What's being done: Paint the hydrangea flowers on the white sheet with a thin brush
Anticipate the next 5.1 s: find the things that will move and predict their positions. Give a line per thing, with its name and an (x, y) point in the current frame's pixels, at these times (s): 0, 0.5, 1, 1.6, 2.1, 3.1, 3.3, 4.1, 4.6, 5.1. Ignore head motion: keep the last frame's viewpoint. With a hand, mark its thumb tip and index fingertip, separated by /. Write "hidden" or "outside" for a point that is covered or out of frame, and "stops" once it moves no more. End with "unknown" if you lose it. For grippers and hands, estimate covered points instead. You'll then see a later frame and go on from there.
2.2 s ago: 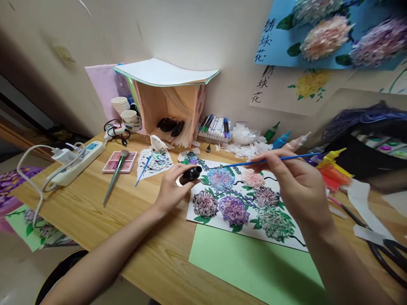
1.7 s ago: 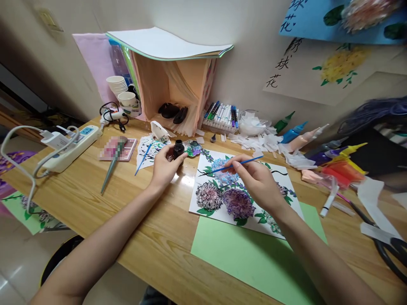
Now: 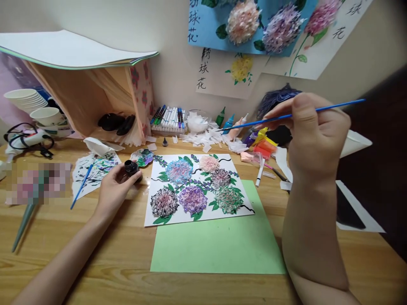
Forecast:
thin blue paintbrush: (293, 115) (279, 123) (188, 152) (180, 165) (186, 165) (228, 127) (234, 122) (216, 127) (106, 115) (147, 131)
small black ink bottle: (129, 170) (127, 171) (132, 178) (133, 182) (133, 180) (152, 142) (165, 139) (166, 143) stops
ink-stained tissue: (99, 147) (99, 147) (99, 147) (99, 147) (99, 147) (99, 147) (99, 147) (96, 148) (85, 132) (77, 158)
left hand: (143, 171)/(137, 165) (143, 173)/(137, 168) (143, 182)/(142, 166) (145, 185)/(143, 168) (143, 185)/(142, 167) (162, 148)/(159, 141) (173, 146)/(171, 139) (87, 147)/(90, 140) (30, 126)/(43, 134) (19, 142)/(35, 144)
right hand: (297, 94)/(269, 117) (287, 97)/(264, 125) (196, 141)/(186, 151) (181, 166)/(174, 166) (189, 163)/(182, 166) unknown

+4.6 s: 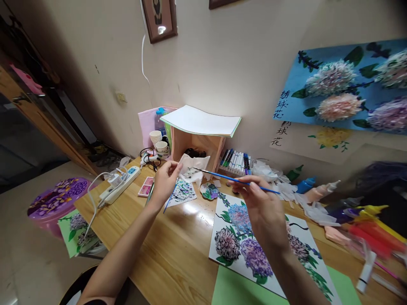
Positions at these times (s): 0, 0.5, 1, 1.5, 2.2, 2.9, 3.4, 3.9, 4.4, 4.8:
thin blue paintbrush: (237, 180) (254, 192) (242, 204) (219, 201) (218, 200) (225, 196) (225, 197) (217, 205) (218, 211) (215, 206)
ink-stained tissue: (193, 167) (186, 183) (179, 204) (185, 202) (193, 205) (190, 205) (186, 200) (190, 197) (176, 190) (183, 193)
left hand: (183, 165)/(182, 167) (178, 173)/(180, 173) (174, 194)/(176, 193) (179, 194)/(185, 185) (194, 207)/(194, 195) (190, 207)/(192, 193) (187, 200)/(188, 190) (190, 203)/(187, 189) (181, 189)/(175, 183) (186, 191)/(181, 188)
right hand: (251, 181)/(240, 180) (271, 191)/(262, 192) (250, 203)/(244, 203) (227, 199)/(221, 200) (220, 198)/(212, 201) (233, 194)/(224, 194) (238, 195)/(229, 195) (225, 208)/(216, 204) (227, 217)/(218, 212) (223, 215)/(215, 207)

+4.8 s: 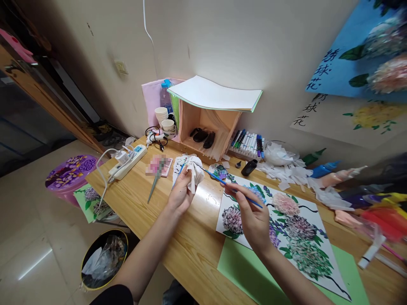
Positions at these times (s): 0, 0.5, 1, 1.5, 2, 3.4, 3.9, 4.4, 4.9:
thin blue paintbrush: (229, 186) (228, 205) (224, 197) (236, 202) (224, 201) (228, 203) (218, 196) (216, 196) (215, 192)
ink-stained tissue: (193, 171) (187, 167) (197, 171) (181, 164) (193, 172) (186, 169) (202, 176) (202, 179) (197, 175)
left hand: (196, 169)/(191, 167) (192, 162)/(186, 161) (198, 168)/(196, 163) (187, 158)/(182, 159) (197, 167)/(192, 164) (188, 165)/(183, 161) (202, 174)/(199, 170) (207, 176)/(198, 170) (199, 172)/(190, 165)
right hand: (237, 194)/(229, 186) (234, 216)/(224, 202) (231, 210)/(222, 196) (241, 212)/(232, 198) (229, 211)/(217, 199) (237, 213)/(222, 200) (221, 208)/(207, 194) (217, 199)/(217, 197) (217, 196)/(212, 192)

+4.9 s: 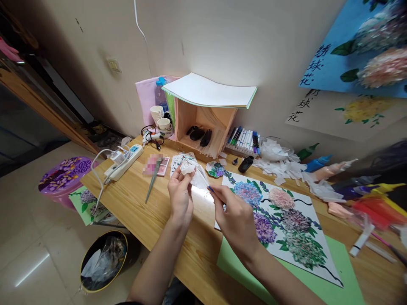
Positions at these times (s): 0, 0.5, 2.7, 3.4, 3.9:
thin blue paintbrush: (212, 190) (216, 193) outside hidden hidden
ink-stained tissue: (194, 173) (174, 164) hidden hidden hidden
left hand: (196, 170)/(187, 163) (175, 161)/(171, 157) unknown
right hand: (214, 193)/(210, 189) (218, 201)/(213, 196) outside unknown

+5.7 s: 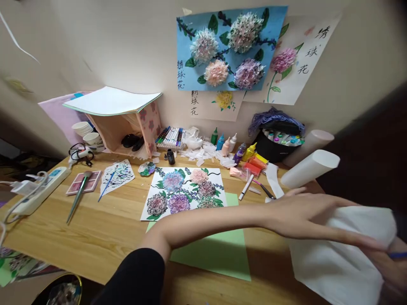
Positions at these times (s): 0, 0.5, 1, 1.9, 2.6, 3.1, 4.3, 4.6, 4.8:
thin blue paintbrush: hidden (261, 185) (241, 183) (250, 195) (278, 191) (326, 192) (276, 204) (253, 194) (237, 179)
clean white tissue sheet: (340, 254) (245, 201) (237, 179) (247, 178) (233, 156) (288, 193) (266, 183) stops
left hand: (376, 238)/(381, 215) (242, 185)/(244, 187) (238, 177)/(242, 178) (243, 168)/(238, 174) (238, 147)/(234, 149) (290, 187)/(291, 187) (159, 170)/(161, 172) (159, 162)/(159, 159) (164, 157)/(165, 155)

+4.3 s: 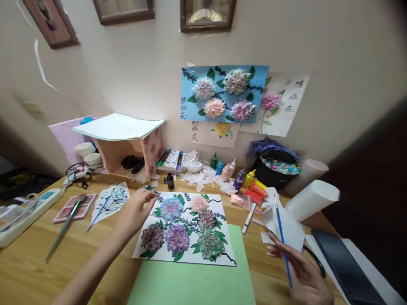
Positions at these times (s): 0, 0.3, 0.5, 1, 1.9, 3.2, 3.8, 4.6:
thin blue paintbrush: (283, 243) (257, 232) (240, 214) (220, 193) (181, 162) (167, 164) stops
black pointed bottle cap: (165, 180) (165, 180) (164, 180) (165, 170) (171, 174) (169, 173) (169, 173) (171, 176)
left hand: (159, 198)/(160, 200) (159, 187)/(160, 183) (164, 180)/(165, 179) (164, 169)/(165, 170) (175, 181)/(172, 177) (174, 182)/(171, 179) stops
right hand: (279, 258)/(277, 245) (249, 236)/(247, 238) (241, 214)/(236, 214) (224, 196)/(212, 195) (174, 175)/(172, 167) (172, 174)/(168, 177) (171, 176)/(166, 176) (172, 179)/(172, 178)

